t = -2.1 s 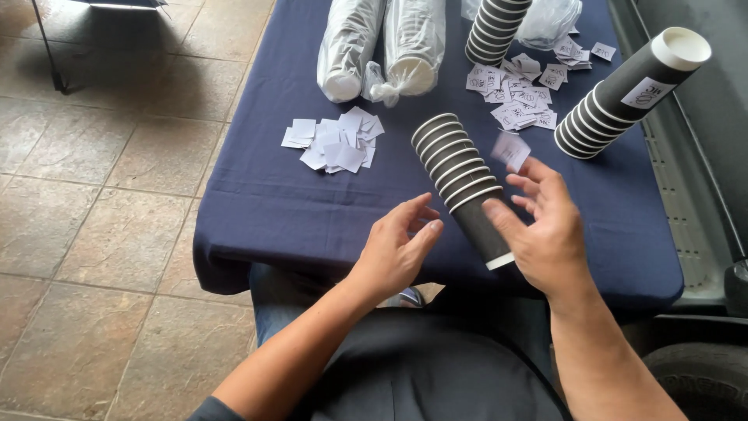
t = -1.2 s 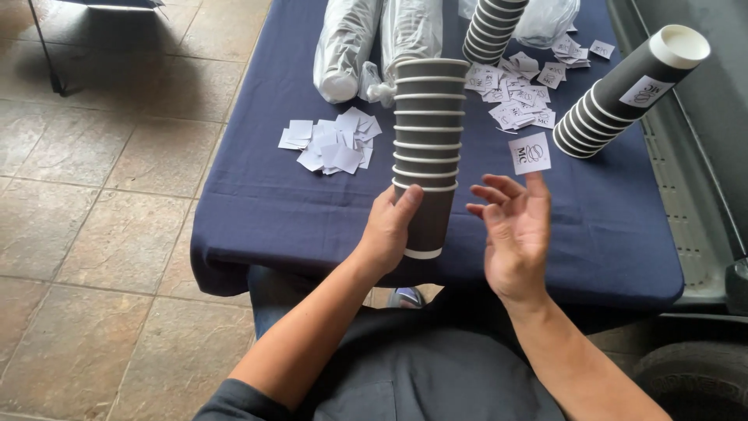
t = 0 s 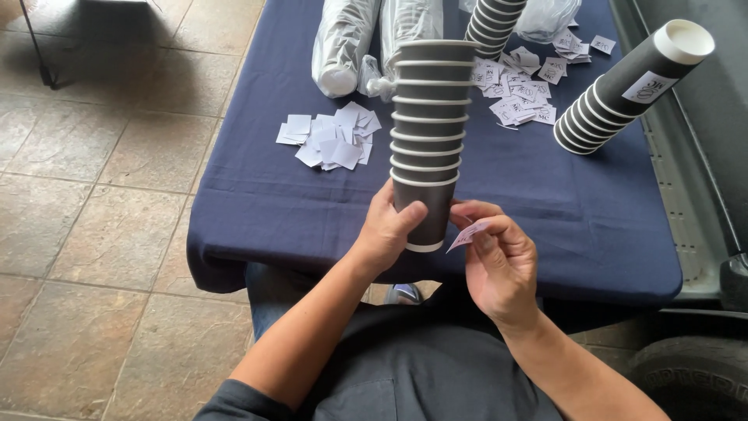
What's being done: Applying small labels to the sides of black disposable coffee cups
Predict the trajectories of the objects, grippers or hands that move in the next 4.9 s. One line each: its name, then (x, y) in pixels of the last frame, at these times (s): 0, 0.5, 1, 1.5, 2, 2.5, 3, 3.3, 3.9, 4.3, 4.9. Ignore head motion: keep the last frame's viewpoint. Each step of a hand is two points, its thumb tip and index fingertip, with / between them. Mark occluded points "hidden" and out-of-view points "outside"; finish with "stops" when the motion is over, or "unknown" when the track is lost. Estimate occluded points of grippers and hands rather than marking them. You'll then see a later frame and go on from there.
stack of black paper cups: (429, 143) (420, 141) (430, 142) (429, 144) (431, 146) (436, 148) (431, 147) (447, 154) (540, 141) (452, 255) (422, 188)
black paper cup: (425, 215) (423, 210) (426, 211) (425, 213) (423, 217) (425, 220) (423, 215) (435, 223) (448, 267) (342, 142) (405, 112)
black paper cup: hidden hidden hidden hidden hidden hidden hidden hidden (494, 200) (477, 313) (439, 240)
small white MC label: (467, 235) (460, 229) (448, 215) (443, 215) (440, 217) (435, 218) (420, 212) (437, 222) (447, 276) (340, 139) hidden
left hand: (431, 205)/(427, 173) (427, 189)/(419, 178) (417, 183)/(432, 175) (407, 183)/(430, 167) (420, 192)/(426, 170) (444, 208)/(435, 191) (430, 188)/(429, 176) (463, 241)/(436, 166) (460, 272)/(454, 200) (326, 117)/(316, 122) (418, 160)/(371, 125)
right hand: (481, 234)/(474, 237) (467, 231)/(468, 242) (452, 215)/(456, 225) (445, 213)/(450, 223) (433, 215)/(449, 225) (433, 211)/(459, 184) (422, 222)/(440, 166) (471, 197)/(453, 169) (526, 164)/(511, 146) (452, 286)/(428, 255) (477, 135)/(467, 132)

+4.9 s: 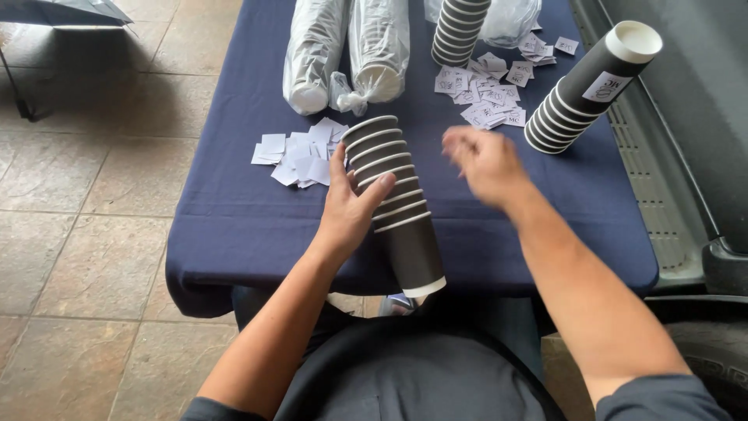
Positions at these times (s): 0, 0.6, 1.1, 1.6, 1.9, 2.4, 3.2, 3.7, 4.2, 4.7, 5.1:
black paper cup: (372, 131) (374, 135) (393, 136) stops
black paper cup: (413, 257) (400, 238) (411, 268) stops
small white MC label: hidden hidden (414, 202) (417, 214) (421, 217) (423, 222) (428, 225) (430, 224) (430, 225) (422, 226) (435, 222)
left hand: (393, 175)/(346, 142) (385, 172)/(346, 146) (400, 199)/(405, 205) (402, 227)/(411, 227) (413, 235)/(419, 230) (419, 241)/(421, 235) (420, 242)/(424, 239) (419, 246)/(422, 239) (423, 244)/(427, 239) (421, 242)/(421, 238) (404, 238)/(407, 233)
right hand: (451, 144)/(442, 141) (493, 96)/(495, 95) (422, 201)/(415, 209) (410, 231)/(411, 227) (414, 236)/(418, 230) (420, 241)/(421, 238) (423, 239)/(418, 240) (424, 239)/(419, 240) (424, 238)/(424, 240) (420, 248)/(424, 238) (458, 220)/(456, 223)

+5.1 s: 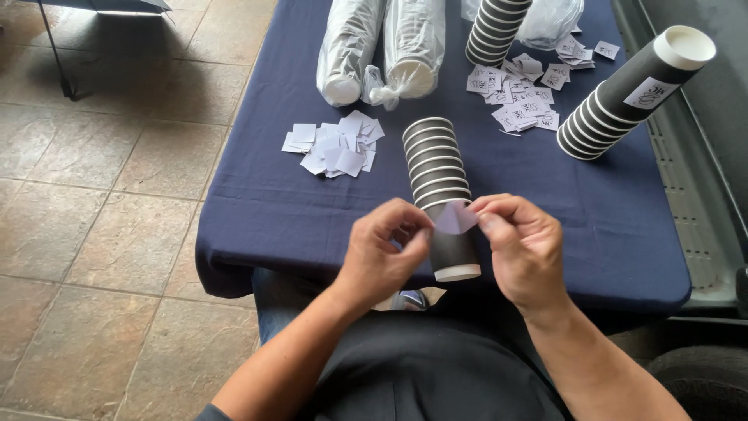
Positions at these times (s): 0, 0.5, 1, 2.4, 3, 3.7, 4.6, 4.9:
stack of black paper cups: (442, 194) (442, 194) (442, 194) (423, 152) (423, 154) (425, 156) (444, 163) (447, 165)
black paper cup: (428, 126) (428, 126) (428, 126) (427, 68) (428, 72) (430, 74) (459, 85) (465, 89)
black paper cup: (452, 246) (452, 246) (452, 246) (422, 218) (420, 219) (420, 221) (428, 228) (426, 233)
small white MC label: (460, 216) (489, 191) (438, 201) (495, 195) (433, 222) (436, 223) (431, 228) (427, 235)
left hand: (428, 230)/(432, 226) (330, 181)/(332, 172) (429, 227)/(438, 203) (407, 190)/(400, 156) (403, 193)/(398, 160) (434, 212)/(399, 162) (455, 238)/(413, 159) (456, 251)/(422, 166)
right hand: (484, 216)/(482, 219) (518, 197)/(514, 195) (446, 236)/(448, 220) (520, 211)/(518, 206) (449, 221)/(448, 224) (442, 221)/(448, 220) (449, 204)/(456, 190) (447, 211)/(457, 193)

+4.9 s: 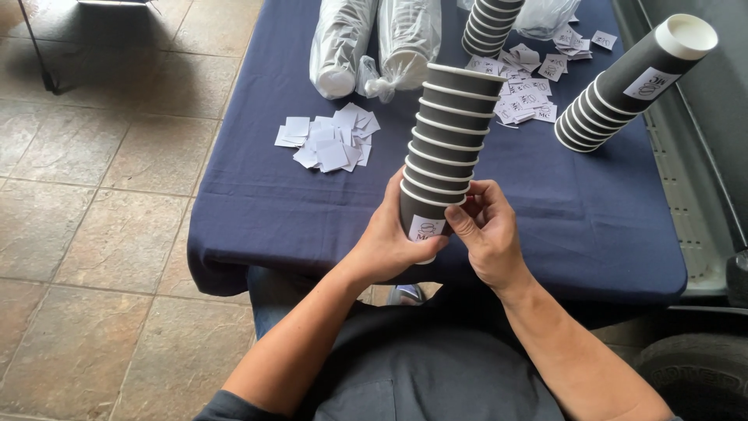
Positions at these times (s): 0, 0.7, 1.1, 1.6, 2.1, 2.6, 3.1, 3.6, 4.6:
stack of black paper cups: (446, 159) (461, 166) (471, 164) (495, 210) (450, 204) (432, 189) (428, 187) (453, 181) (453, 181)
black paper cup: (465, 80) (487, 89) (497, 86) (490, 112) hidden hidden hidden hidden hidden
black paper cup: (425, 229) (435, 234) (441, 233) (362, 163) (425, 123) (403, 113) (400, 114) (423, 117) (423, 117)
black paper cup: hidden hidden hidden (499, 279) (485, 265) (462, 233) (452, 231) (478, 222) (478, 222)
small white MC label: (425, 230) (438, 237) (443, 235) (365, 160) hidden hidden hidden hidden hidden
small white MC label: hidden hidden hidden hidden hidden hidden hidden (495, 94) (456, 212)
left hand: (455, 246)/(420, 160) (458, 253)/(421, 164) (461, 251)/(425, 160) (348, 147)/(337, 127) (424, 185)/(378, 130) (409, 164)/(365, 126) (417, 159)/(364, 126) (406, 164)/(383, 141) (439, 226)/(445, 222)
right hand: (446, 205)/(455, 187) (424, 194)/(444, 157) (439, 186)/(450, 157) (482, 244)/(464, 204) (421, 241)/(421, 215) (511, 96)/(536, 97) (519, 94)/(523, 78) (499, 93)/(507, 83) (442, 231)/(445, 223)

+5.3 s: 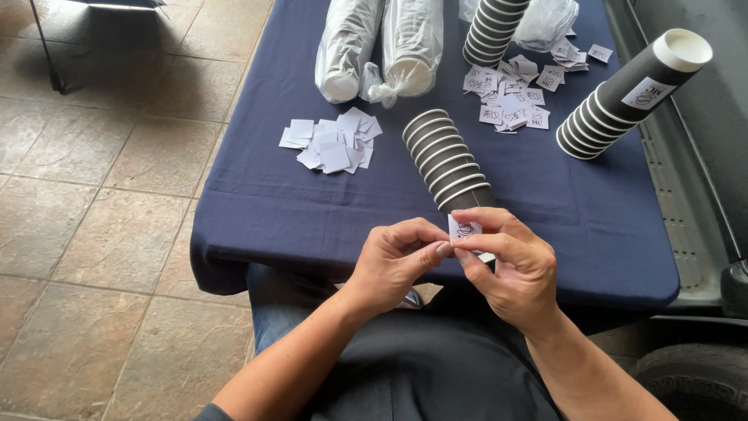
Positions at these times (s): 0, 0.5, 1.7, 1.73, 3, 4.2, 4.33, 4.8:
stack of black paper cups: (453, 179) (453, 179) (453, 179) (453, 179) (453, 179) (453, 179) (461, 189) (466, 163)
black paper cup: (427, 120) (427, 120) (427, 120) (427, 120) (427, 120) (427, 120) (436, 121) (488, 81)
black paper cup: (477, 215) (477, 215) (477, 215) (477, 215) (477, 215) (477, 215) (482, 229) (451, 215)
small white MC label: (465, 229) (466, 227) (467, 228) (467, 228) (492, 204) (521, 150) (523, 151) (558, 172)
left hand: (448, 248)/(450, 244) (449, 247)/(451, 245) (449, 250)/(451, 247) (449, 249)/(450, 246) (327, 169)/(337, 159) (447, 224)/(434, 196) (461, 229)/(434, 197) (463, 220)/(432, 180)
right hand: (453, 250)/(454, 241) (453, 247)/(455, 243) (455, 247)/(458, 242) (454, 248)/(457, 242) (522, 210)/(518, 210) (499, 197)/(532, 159) (484, 208)/(531, 163) (470, 231)/(567, 192)

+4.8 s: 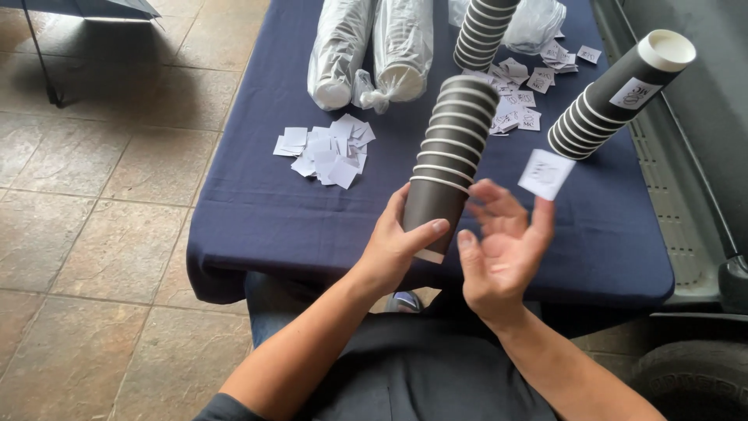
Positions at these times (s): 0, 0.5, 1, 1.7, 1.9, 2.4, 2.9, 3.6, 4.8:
stack of black paper cups: (448, 167) (467, 137) (414, 158) (425, 166) (427, 166) (427, 166) (434, 162) (440, 161) (452, 269)
black paper cup: (469, 87) (491, 58) (413, 71) (430, 82) (432, 82) (433, 84) (441, 79) (464, 89) (407, 201)
black paper cup: (432, 219) (443, 214) (413, 223) (418, 232) (418, 232) (418, 233) (425, 221) (417, 226) (354, 141)
small white MC label: (546, 173) (549, 148) (483, 199) (436, 237) (437, 236) (435, 237) (429, 224) (424, 233) (356, 143)
left hand: (454, 223)/(424, 184) (440, 220)/(429, 170) (418, 191)/(421, 190) (423, 201)/(421, 201) (423, 202)/(422, 201) (419, 204)/(420, 206) (450, 229)/(411, 158) (453, 248)/(417, 160) (343, 122)/(332, 127)
right hand: (462, 233)/(555, 192) (444, 217)/(551, 167) (506, 213)/(501, 201) (447, 228)/(446, 233) (446, 227)/(444, 233) (434, 233)/(448, 228) (440, 211)/(451, 182) (442, 235)/(443, 187) (455, 288)/(431, 254)

